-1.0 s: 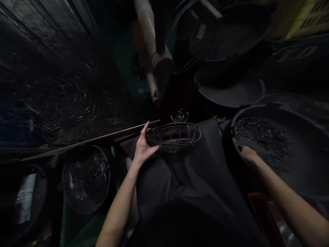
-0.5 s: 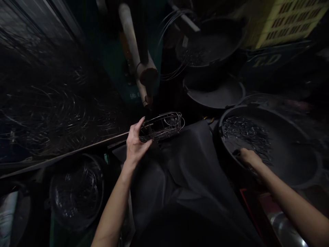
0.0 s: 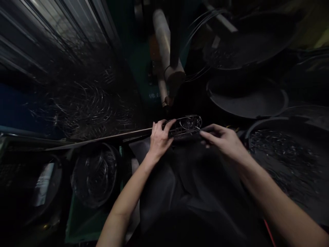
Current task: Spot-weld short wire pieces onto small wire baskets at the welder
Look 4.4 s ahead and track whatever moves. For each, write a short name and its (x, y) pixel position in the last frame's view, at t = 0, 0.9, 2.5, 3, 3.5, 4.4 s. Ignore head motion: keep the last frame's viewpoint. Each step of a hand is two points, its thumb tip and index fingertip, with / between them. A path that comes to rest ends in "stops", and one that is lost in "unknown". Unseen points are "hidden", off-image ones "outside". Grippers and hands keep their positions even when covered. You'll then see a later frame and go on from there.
round wire basket: (181, 127) (181, 120) (159, 137) (165, 142) (185, 131) (182, 118)
left hand: (169, 135)/(174, 119) (168, 129)/(174, 116) (150, 140)/(148, 122) (156, 151)/(146, 126) (177, 140)/(176, 124) (175, 126)/(176, 114)

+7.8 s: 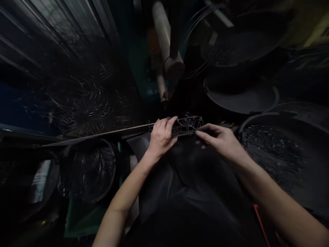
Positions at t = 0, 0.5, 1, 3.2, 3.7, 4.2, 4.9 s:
round wire basket: (178, 127) (178, 121) (176, 113) (187, 137) (182, 135) (182, 128) (177, 117)
left hand: (174, 133)/(175, 117) (173, 131)/(173, 116) (171, 122)/(170, 110) (176, 148)/(168, 129) (180, 144)/(177, 128) (176, 136)/(176, 121) (171, 126)/(170, 111)
right hand: (205, 133)/(203, 129) (179, 123)/(180, 124) (177, 116)/(179, 117) unknown

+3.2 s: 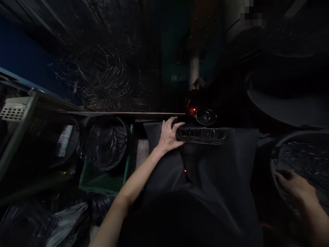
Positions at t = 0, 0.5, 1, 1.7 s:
round wire basket: (202, 135) (198, 132) (201, 124) (199, 110)
left hand: (186, 143)/(184, 122) (193, 140)/(194, 123) (191, 131)/(196, 115) (188, 119)/(192, 103)

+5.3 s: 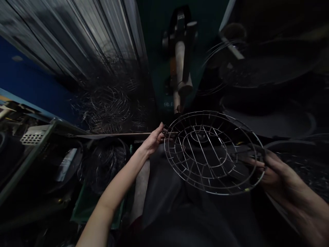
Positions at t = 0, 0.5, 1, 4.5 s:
round wire basket: (212, 152) (223, 142) (228, 121) (198, 160)
left hand: (163, 121)/(168, 132) (170, 115)/(174, 126) (171, 111)/(174, 117) (164, 138)/(158, 135)

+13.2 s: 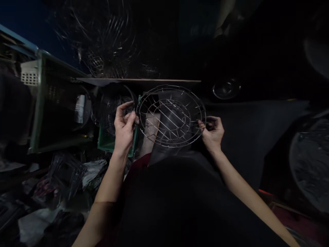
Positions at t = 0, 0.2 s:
right hand: (201, 122)/(206, 119) (201, 117)/(211, 112)

